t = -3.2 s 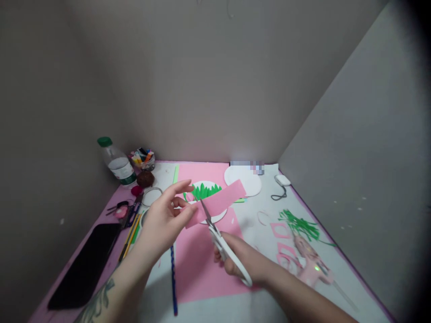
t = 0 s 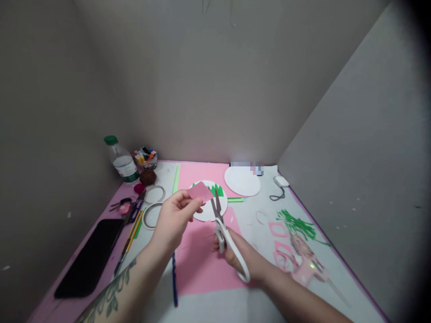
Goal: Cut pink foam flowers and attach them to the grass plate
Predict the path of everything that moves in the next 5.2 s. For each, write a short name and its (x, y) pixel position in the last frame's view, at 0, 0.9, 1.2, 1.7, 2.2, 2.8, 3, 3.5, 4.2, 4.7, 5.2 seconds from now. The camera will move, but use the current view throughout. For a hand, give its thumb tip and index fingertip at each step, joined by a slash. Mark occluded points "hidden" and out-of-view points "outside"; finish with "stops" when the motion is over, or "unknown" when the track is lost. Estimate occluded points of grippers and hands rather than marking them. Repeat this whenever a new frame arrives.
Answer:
pink foam piece: (200, 193) (207, 202) (207, 202) (206, 205) (205, 203) (206, 209) (206, 208) (198, 197) (203, 202) (201, 195) (210, 199)
left hand: (203, 199)/(198, 204) (207, 205)/(204, 214) (205, 204)/(203, 214) (206, 205)/(203, 214) (205, 204)/(201, 214) (204, 207)/(201, 218) (205, 208)/(202, 216) (205, 203)/(203, 204) (207, 207)/(203, 215) (198, 196)/(201, 212) (208, 203)/(212, 218)
right hand: (219, 248)/(213, 240) (220, 250)/(219, 243) (218, 250)/(218, 243) (216, 250)/(221, 245) (221, 249)/(218, 242) (216, 253)/(220, 245) (220, 244)/(221, 241) (223, 249)/(219, 243) (219, 251)/(217, 243) stops

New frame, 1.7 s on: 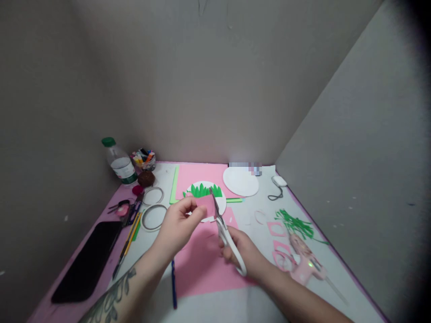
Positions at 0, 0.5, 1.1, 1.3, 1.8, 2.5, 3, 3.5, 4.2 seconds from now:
pink foam piece: (205, 206) (204, 204) (206, 210) (205, 209) (198, 198) (203, 203) (200, 196) (209, 200) (208, 203)
left hand: (205, 206)/(203, 216) (204, 205)/(200, 216) (204, 209)/(200, 220) (204, 209)/(201, 218) (204, 204)/(202, 205) (207, 208)/(203, 216) (197, 198)/(201, 213) (208, 204)/(212, 219) (207, 205)/(202, 214)
right hand: (215, 251)/(220, 246) (221, 250)/(217, 243) (216, 254)/(220, 246) (220, 245)/(220, 242) (223, 250)/(219, 244) (219, 252)/(217, 244) (217, 248)/(217, 241) (226, 250)/(216, 241) (218, 248)/(217, 244)

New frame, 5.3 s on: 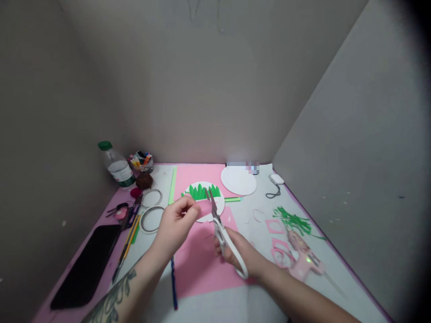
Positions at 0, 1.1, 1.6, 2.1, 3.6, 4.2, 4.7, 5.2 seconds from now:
white-handled scissors: (221, 231) (223, 229) (253, 210) (241, 215) (220, 234) stops
pink foam piece: (204, 208) (208, 203) (225, 221) (209, 218) (203, 209) stops
left hand: (198, 206)/(196, 216) (213, 210)/(212, 223) (227, 228)/(224, 240) (210, 213)/(209, 210) (204, 207)/(200, 216) (203, 208)/(199, 215) (206, 210)/(203, 219) (206, 209)/(202, 217)
right hand: (216, 254)/(217, 245) (226, 249)/(216, 242) (230, 226)/(236, 222) (226, 228)/(225, 227) (222, 255)/(214, 250) stops

